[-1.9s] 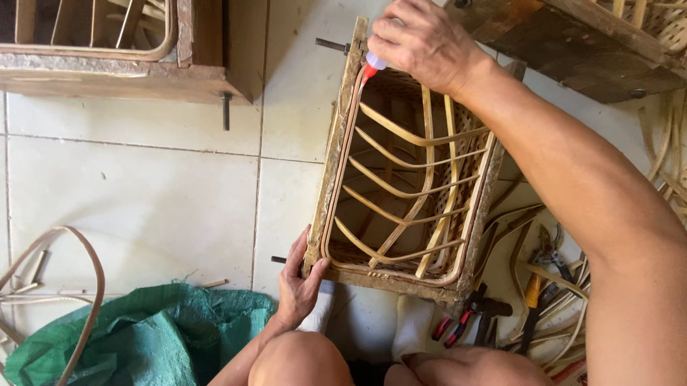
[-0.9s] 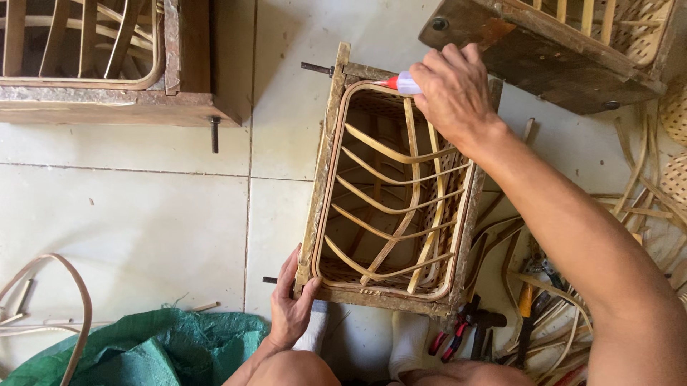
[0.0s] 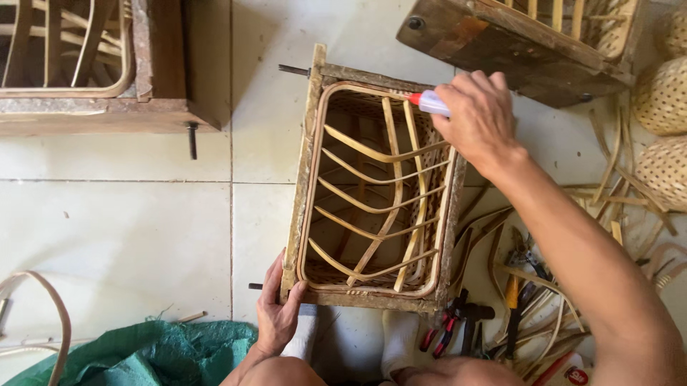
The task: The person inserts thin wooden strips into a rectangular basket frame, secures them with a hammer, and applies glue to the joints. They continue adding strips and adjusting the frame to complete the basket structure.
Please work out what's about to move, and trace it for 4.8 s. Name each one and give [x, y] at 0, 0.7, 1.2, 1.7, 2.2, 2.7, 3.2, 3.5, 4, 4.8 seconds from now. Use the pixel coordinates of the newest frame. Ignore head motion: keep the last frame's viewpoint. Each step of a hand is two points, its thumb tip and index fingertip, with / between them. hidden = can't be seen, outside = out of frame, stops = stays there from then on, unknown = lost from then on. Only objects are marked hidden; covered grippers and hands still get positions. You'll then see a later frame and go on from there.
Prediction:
small glue bottle with red nozzle: [430, 102] [457, 109] [493, 119] [424, 105] [424, 105] [464, 214] [463, 178] [460, 179] [508, 198] [514, 199]
wooden mold with basket and five cross strips: [376, 188] [376, 190] [371, 192] [371, 193] [373, 194] [367, 190] [361, 190] [362, 189] [351, 181] [380, 186]
left hand: [302, 282]/[287, 253] [300, 282]/[287, 255] [297, 281]/[283, 254] [296, 284]/[283, 258] [299, 287]/[285, 260] [289, 280]/[280, 256] [286, 277]/[278, 259] [286, 277]/[279, 258] [278, 277]/[266, 255] [55, 119]/[37, 130]
right hand: [439, 109]/[441, 96] [465, 119]/[469, 102] [488, 128]/[502, 110] [428, 115]/[435, 99] [429, 111]/[434, 97] [463, 211]/[451, 207] [466, 176]/[454, 188] [464, 175]/[451, 186] [498, 203]/[499, 200] [457, 234]/[467, 229]

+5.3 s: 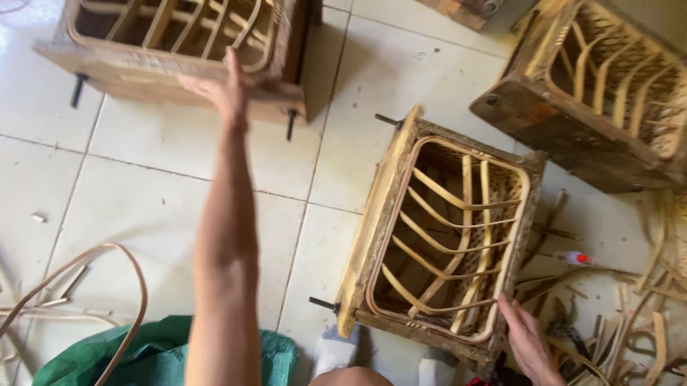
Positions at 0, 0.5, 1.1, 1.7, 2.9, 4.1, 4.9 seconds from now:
wooden mold with basket and five cross strips: [445, 236] [422, 215] [360, 202] [338, 232] [180, 308] [176, 293] [278, 255]
large reddish wooden mold with basket: [177, 38] [410, 148] stops
left hand: [229, 52]/[177, 75] [314, 273]/[291, 246] [147, 289]/[139, 287] [232, 278]/[245, 269] [310, 311]/[288, 293] [327, 280]/[313, 281] [360, 302]/[363, 283]
right hand: [505, 297]/[504, 300] [458, 289]/[448, 285] [455, 182]/[472, 161] [446, 263]/[447, 244] [378, 299]/[367, 291] [418, 306]/[409, 305] [521, 138]/[534, 125]

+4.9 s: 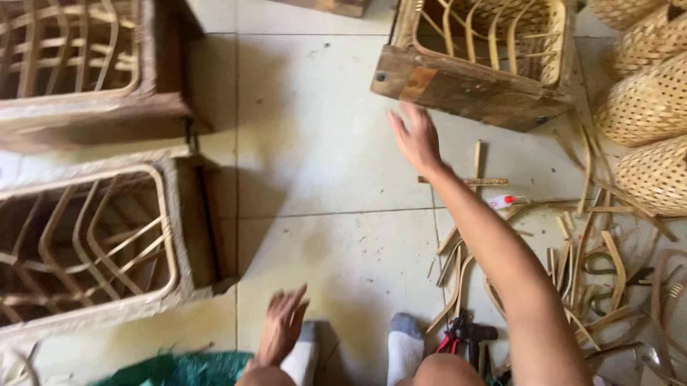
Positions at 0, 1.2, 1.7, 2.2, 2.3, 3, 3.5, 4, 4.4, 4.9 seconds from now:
dark wooden mold with basket and four cross strips: [483, 48] [454, 162] [421, 235] [412, 237] [408, 238] [389, 231] [392, 217] [381, 215] [378, 216] [375, 221]
dark metal hammer: [474, 340] hidden hidden [477, 356] [475, 357] [453, 320] [464, 267] [460, 204] [453, 155] [414, 136]
left hand: [305, 303]/[302, 284] [366, 252]/[369, 212] [369, 320]/[366, 296] [345, 328]/[376, 312] [343, 326]/[375, 311] [319, 287]/[310, 256] [319, 279]/[311, 251] [313, 251]/[308, 234] [314, 237]/[310, 222] [313, 235]/[309, 221]
right hand: [393, 114]/[404, 101] [409, 249]/[430, 247] [465, 322]/[479, 306] [462, 378]/[482, 375] [467, 378]/[485, 378] [470, 352]/[470, 328] [478, 297]/[471, 275] [468, 228]/[466, 213] [458, 177]/[454, 168] [422, 154]/[418, 148]

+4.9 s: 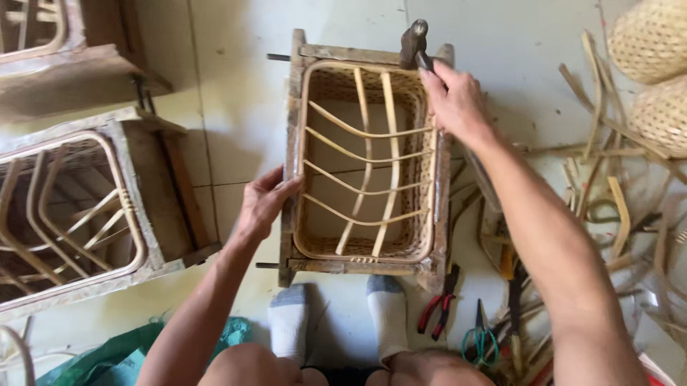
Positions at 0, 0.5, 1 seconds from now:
dark metal hammer: [416, 50] [312, 43] [293, 139]
left hand: [299, 181]/[294, 164] [297, 178]/[291, 159] [291, 246]/[280, 217]
right hand: [426, 74]/[421, 67] [331, 62]/[330, 67] [316, 159]/[311, 144]

